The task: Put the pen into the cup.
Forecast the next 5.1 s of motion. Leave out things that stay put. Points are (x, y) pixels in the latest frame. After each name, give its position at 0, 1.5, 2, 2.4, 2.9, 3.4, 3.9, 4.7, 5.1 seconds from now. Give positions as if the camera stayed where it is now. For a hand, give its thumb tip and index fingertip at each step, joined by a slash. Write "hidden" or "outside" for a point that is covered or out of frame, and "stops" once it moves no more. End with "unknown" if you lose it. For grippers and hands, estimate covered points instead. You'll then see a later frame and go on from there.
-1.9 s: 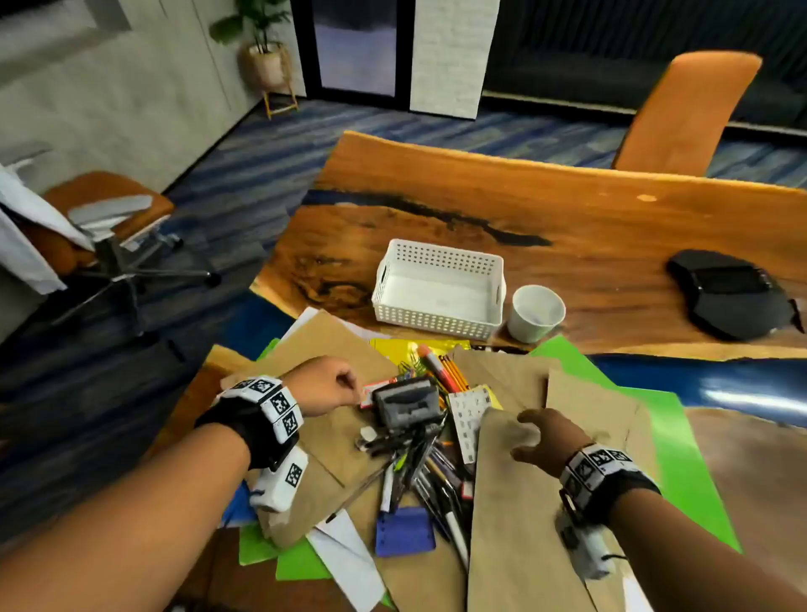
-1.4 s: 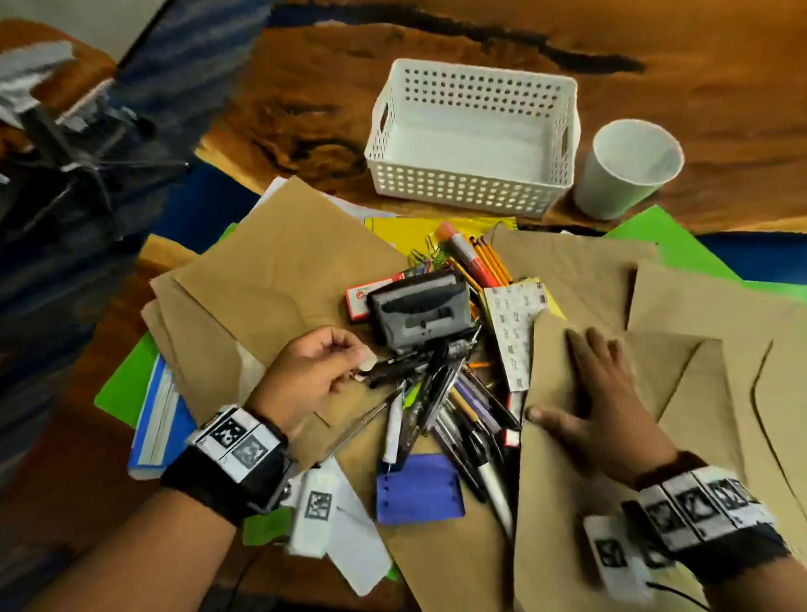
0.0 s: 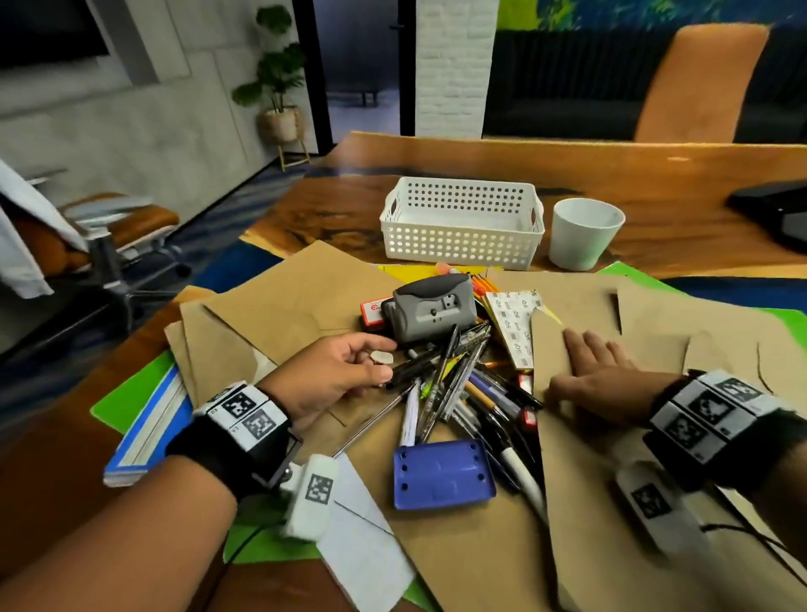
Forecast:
white cup: (584, 233) (576, 228) (584, 294) (579, 307) (578, 305) (587, 310) stops
clear pen with black cap: (441, 372) (450, 363) (422, 326) (482, 255) (549, 282) (568, 277) stops
clear ballpoint with black ends: hidden hidden (457, 388) (457, 388) (457, 388) (458, 381) (457, 265) (576, 273) (576, 273)
black ballpoint pen: hidden hidden hidden (496, 406) (496, 406) (496, 406) (496, 406) (448, 423) (497, 315)
left hand: (388, 372)/(395, 346) (473, 361)/(460, 330) (443, 299)/(426, 296) (495, 256)/(505, 240) (543, 235)/(532, 232) (467, 429)/(428, 405) (443, 212)/(449, 215) (462, 408)/(414, 412) (494, 314)/(477, 321)
right hand: (539, 387)/(565, 333) (570, 231)/(600, 225) (609, 305)/(636, 283) (591, 337)/(595, 277) (581, 349)/(602, 265) (591, 352)/(610, 270) (591, 352)/(610, 271) (591, 357)/(603, 273) (595, 349)/(602, 274)

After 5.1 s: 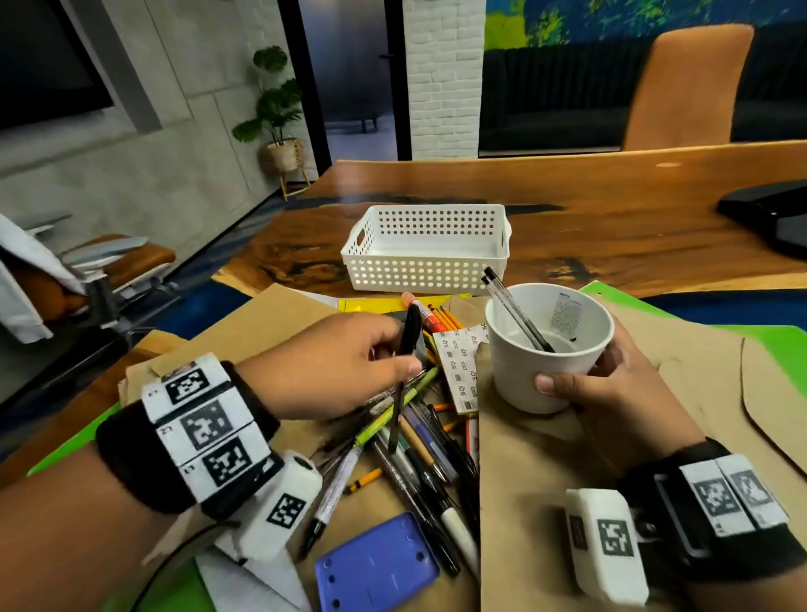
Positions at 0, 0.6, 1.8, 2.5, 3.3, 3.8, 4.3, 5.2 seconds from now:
black ballpoint pen: (402, 372) (512, 320) (506, 317) (506, 317) hidden hidden hidden hidden
lime green pen: (393, 408) (393, 408) (389, 282) (508, 313) stops
dark translucent pen: hidden hidden hidden (397, 390) (397, 390) (381, 394) (455, 292) (517, 325)
left hand: (424, 361)/(408, 369) (465, 312)/(521, 299) (349, 275)/(358, 265) (393, 388)/(381, 389) (372, 438)/(364, 417) (377, 410)/(378, 409) (430, 288)/(446, 280) (394, 420)/(396, 403)

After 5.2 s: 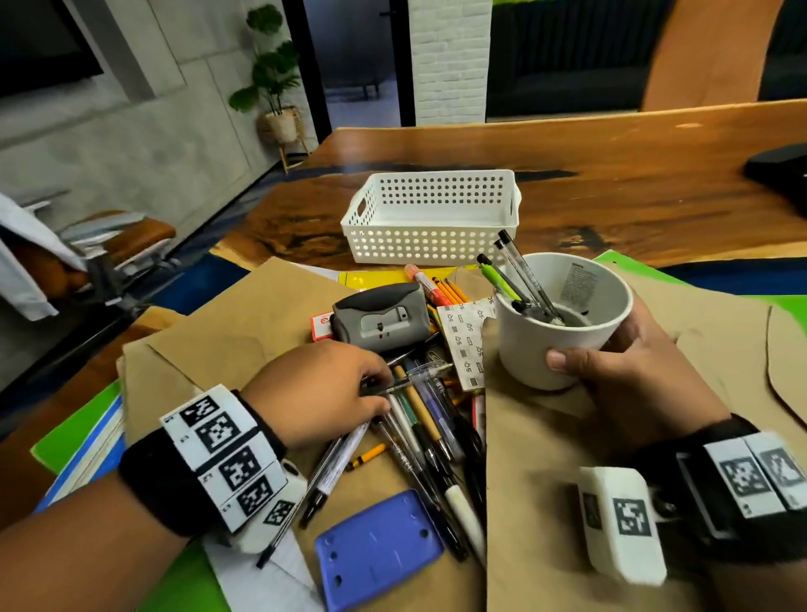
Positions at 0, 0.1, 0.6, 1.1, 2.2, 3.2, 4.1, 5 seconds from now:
clear retractable pen: (411, 377) (417, 390) (441, 218) (512, 298) (511, 293) hidden hidden hidden
black retractable pen: hidden hidden hidden (394, 362) (377, 360) (509, 296) stops
slim clear ballpoint pen: (298, 505) (298, 505) (298, 505) (298, 505) (298, 505) (298, 505) (327, 410) hidden
left hand: (397, 397)/(399, 379) (392, 390)/(387, 386) (453, 242)/(458, 232) (486, 274)/(487, 248) (354, 366)/(351, 357) (436, 291)/(446, 287) (371, 368)/(374, 364) (532, 288)/(545, 310)

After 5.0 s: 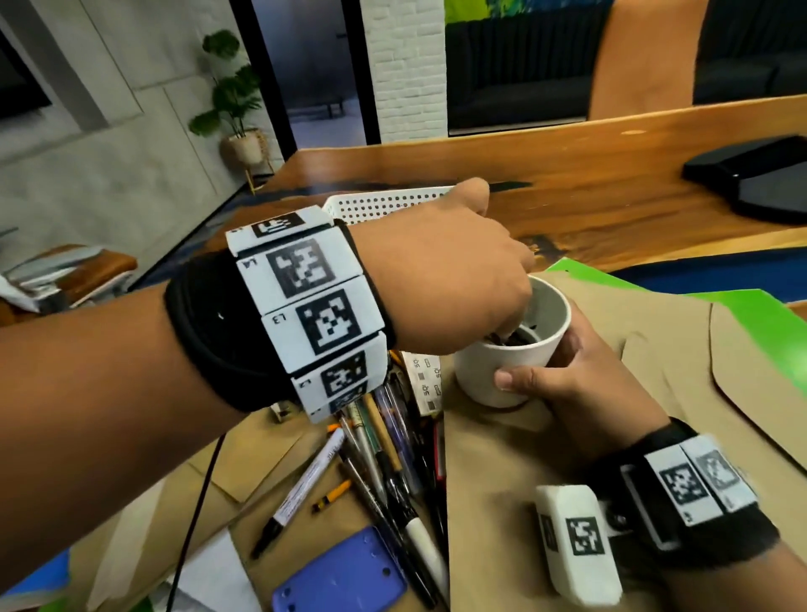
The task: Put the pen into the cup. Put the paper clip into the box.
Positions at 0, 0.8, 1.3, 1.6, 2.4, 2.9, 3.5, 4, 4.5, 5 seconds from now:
white cup: (508, 348) (506, 341) (505, 342) (507, 340) (530, 303) (495, 231) (465, 247) stops
whitish translucent pen: (363, 439) (368, 450) (383, 447) (399, 222) (492, 238) stops
dark slim ballpoint pen: hidden hidden hidden hidden (412, 409) (412, 409) (412, 409) (390, 404) (366, 399) (382, 267)
left hand: (476, 309)/(491, 329) (355, 421)/(374, 412) (365, 433)/(386, 424) (345, 244)/(381, 217) (182, 298)/(196, 291) (199, 346)/(202, 338) (212, 353)/(213, 341) (266, 460)/(257, 342) (271, 467)/(274, 342) (271, 467)/(271, 343)
right hand: (498, 385)/(511, 292) (505, 387)/(508, 293) (510, 388)/(510, 293) (502, 386)/(508, 294) (530, 330)/(575, 247) (486, 247)/(538, 202) (496, 242)/(484, 192) (391, 395)/(410, 391) (382, 420)/(412, 412) (416, 263)/(417, 241)

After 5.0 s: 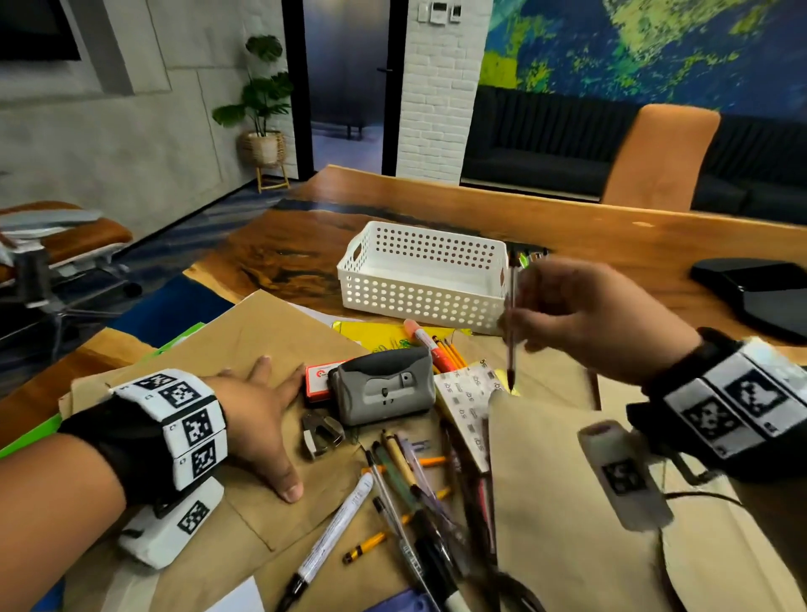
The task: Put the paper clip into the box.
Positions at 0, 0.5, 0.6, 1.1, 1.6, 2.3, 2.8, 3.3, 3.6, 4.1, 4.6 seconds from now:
dark slim ballpoint pen: (512, 328) (565, 272) (545, 279) (545, 279) (545, 279) hidden hidden hidden hidden hidden hidden
clear pen with black cap: hidden (451, 547) (451, 547) (433, 494) (479, 428) (549, 276) hidden hidden hidden hidden hidden
translucent purple pen: (422, 480) (422, 480) (422, 480) (422, 480) (422, 480) (422, 480) (424, 497) (441, 437) (576, 256) (559, 270) (529, 293)
slim solid black pen: hidden (458, 498) (458, 498) (458, 498) (458, 498) (458, 498) (458, 498) (458, 498) (458, 498) (458, 498) (417, 446)
right hand: (505, 320)/(507, 298) (577, 256)/(575, 238) (565, 270)/(561, 277) (434, 479)/(443, 470) (466, 381)/(465, 352) (563, 273)/(562, 270) (418, 456)/(418, 452) (431, 405)/(427, 363) (588, 237)/(611, 205) (527, 300)/(527, 284) (432, 463)/(414, 422)

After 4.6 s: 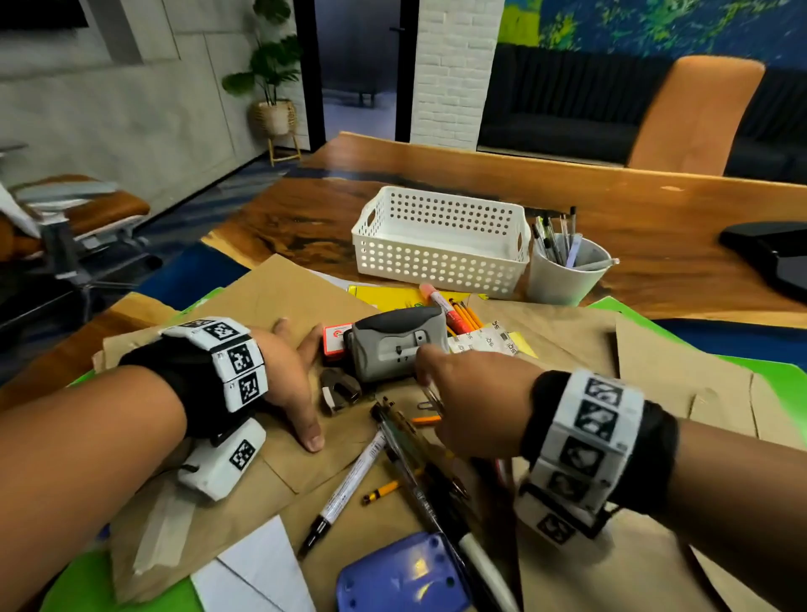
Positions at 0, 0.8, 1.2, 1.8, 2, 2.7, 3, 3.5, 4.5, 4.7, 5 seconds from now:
slim solid black pen: (432, 397) (575, 233) hidden hidden hidden hidden hidden hidden hidden hidden hidden
clear pen with black cap: (414, 486) (414, 486) (414, 486) (483, 317) (601, 197) (569, 235) hidden hidden hidden hidden hidden
clear ballpoint with black ends: hidden hidden hidden (412, 474) (412, 474) (394, 442) (429, 465) (623, 210) (565, 230) hidden hidden
dark green pen: (406, 444) (406, 444) (406, 444) (406, 444) (406, 444) (406, 444) (406, 444) (406, 444) (453, 312) (464, 281) (628, 192)
right hand: (446, 418)/(429, 380) (576, 235)/(578, 239) (415, 441)/(433, 435) (486, 259)/(481, 243) (627, 160)/(650, 136) (392, 454)/(395, 421) (391, 440)/(384, 378) (648, 187)/(664, 165) (401, 405)/(376, 381) (456, 279)/(456, 214) (634, 181)/(664, 154)

